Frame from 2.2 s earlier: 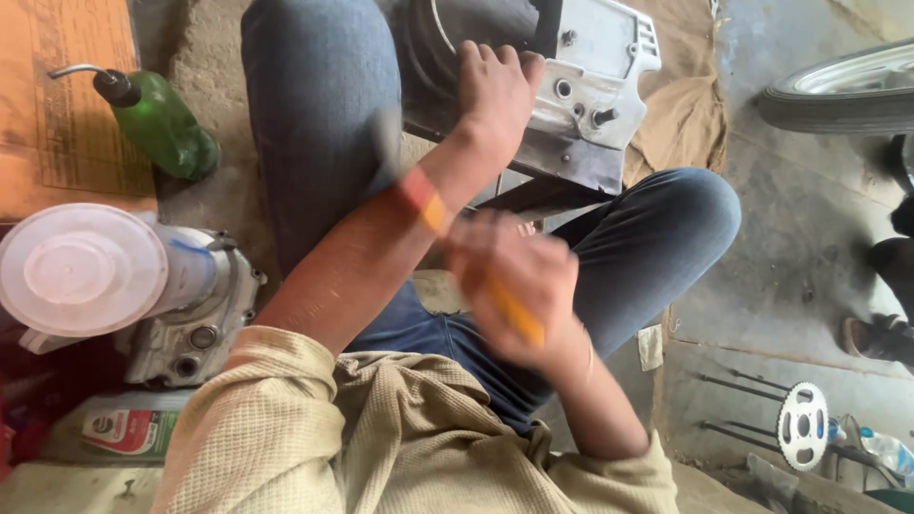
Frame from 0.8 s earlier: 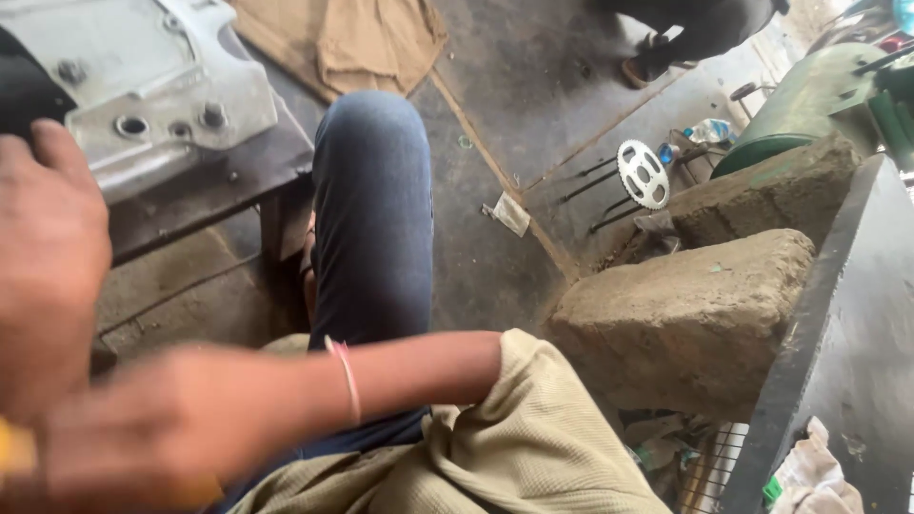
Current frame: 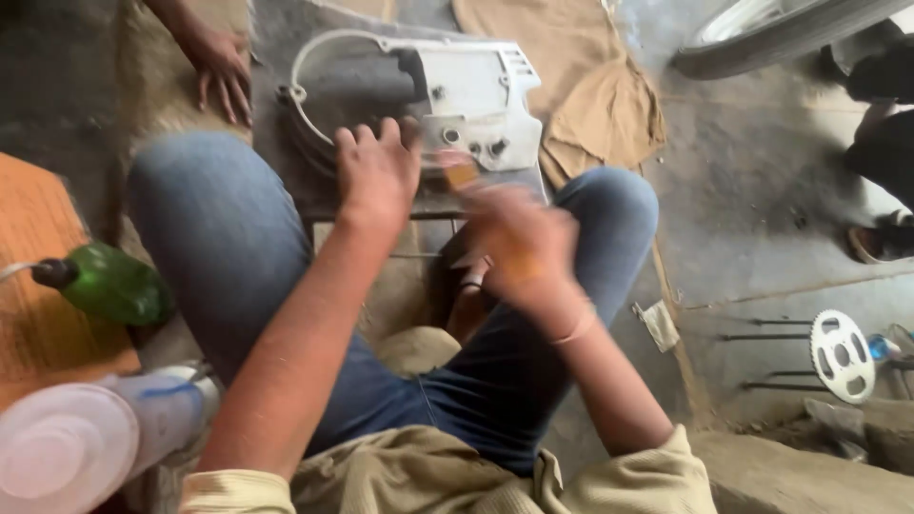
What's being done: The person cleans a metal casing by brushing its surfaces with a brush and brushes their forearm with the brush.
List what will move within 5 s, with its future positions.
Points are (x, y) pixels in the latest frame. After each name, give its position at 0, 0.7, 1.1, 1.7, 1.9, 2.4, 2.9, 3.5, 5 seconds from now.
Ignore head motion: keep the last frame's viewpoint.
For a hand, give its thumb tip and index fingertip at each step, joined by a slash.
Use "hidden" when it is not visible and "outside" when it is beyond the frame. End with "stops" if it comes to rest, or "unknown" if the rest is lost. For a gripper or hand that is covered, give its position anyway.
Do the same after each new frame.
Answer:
paintbrush with yellow handle: (474, 203) (514, 110) (517, 115) (468, 230) (485, 245) (471, 260) (471, 255) (492, 268) (469, 300)
left hand: (396, 153)/(401, 117) (403, 144)/(407, 103) (406, 155)/(407, 95) (381, 139)/(391, 73) (369, 148)/(397, 75) (365, 154)/(405, 78) (389, 134)/(400, 76) (407, 156)/(421, 104) (410, 154)/(425, 102)
right hand: (475, 224)/(466, 198) (527, 120)/(514, 105) (526, 121)/(521, 112) (437, 234)/(407, 187) (423, 251)/(400, 219) (372, 262)/(375, 242) (398, 258)/(383, 236) (405, 267)/(406, 246) (392, 298)/(387, 275)

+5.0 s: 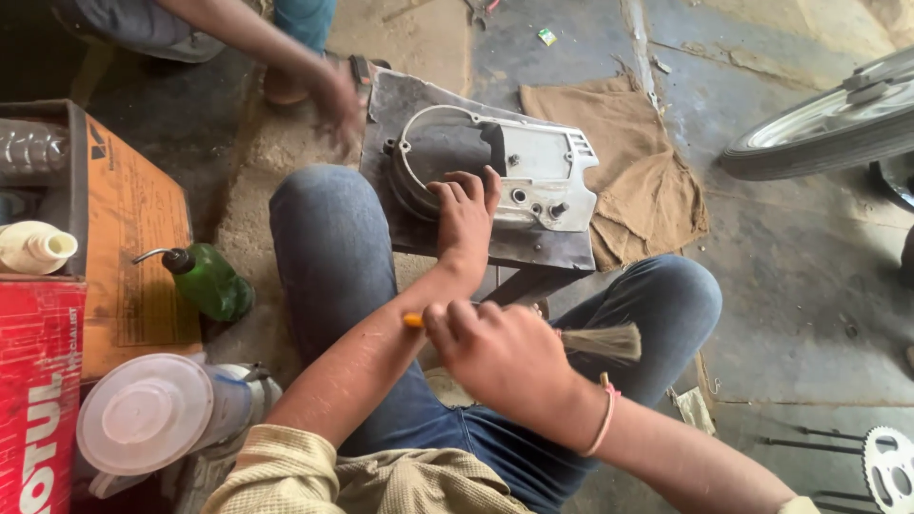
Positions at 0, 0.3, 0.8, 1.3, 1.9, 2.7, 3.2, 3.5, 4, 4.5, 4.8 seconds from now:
paintbrush with yellow handle: (521, 333) (530, 312) (517, 343) hidden hidden (593, 481) (616, 205) (639, 174) (605, 196) (697, 193) (625, 197)
left hand: (470, 206)/(487, 162) (468, 205)/(484, 159) (487, 203)/(494, 164) (524, 245)/(536, 211) (592, 342)/(607, 313) (557, 315)/(567, 283) (464, 194)/(471, 153) (454, 206)/(463, 161) (456, 211)/(469, 162) (479, 216)/(491, 167) (488, 209)/(498, 171)
right hand: (454, 326)/(451, 305) (446, 311)/(449, 290) (449, 330)/(454, 323) (379, 382)/(385, 368) (485, 432)/(496, 413) (533, 486)/(524, 462) (659, 160)/(633, 159) (647, 169)/(651, 165) (597, 191)/(612, 191) (677, 187)/(673, 176) (650, 198)/(637, 199)

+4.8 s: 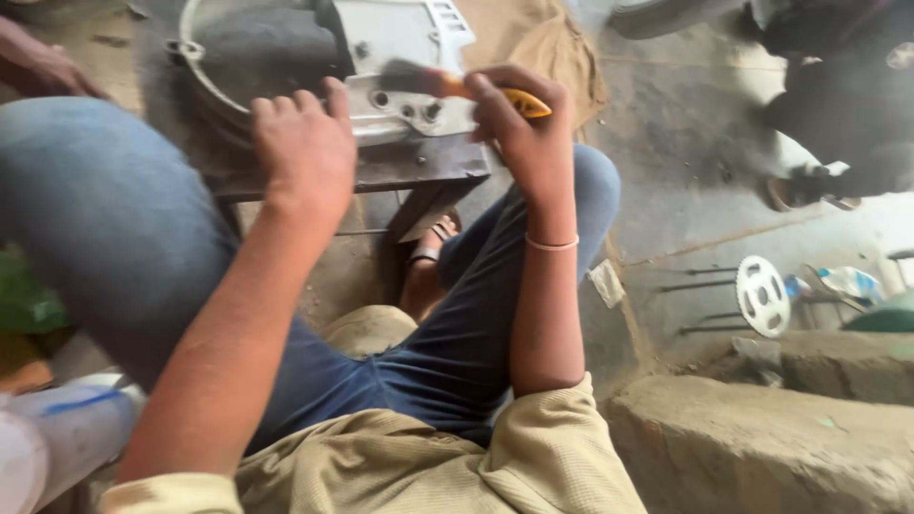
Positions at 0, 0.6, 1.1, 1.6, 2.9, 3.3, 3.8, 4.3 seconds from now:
paintbrush with yellow handle: (464, 89) (456, 85) (449, 102) (420, 99) (431, 89) (434, 86) (425, 79) (449, 87)
left hand: (326, 127)/(326, 76) (325, 130)/(308, 81) (334, 131)/(326, 84) (321, 142)/(316, 75) (335, 149)/(327, 72) stops
right hand: (491, 86)/(478, 90) (476, 75)/(465, 81) (464, 88)/(453, 99) (439, 101)/(430, 101) (437, 89)/(434, 86) (442, 84)/(437, 84) (428, 85)/(423, 81) (453, 78)/(446, 79)

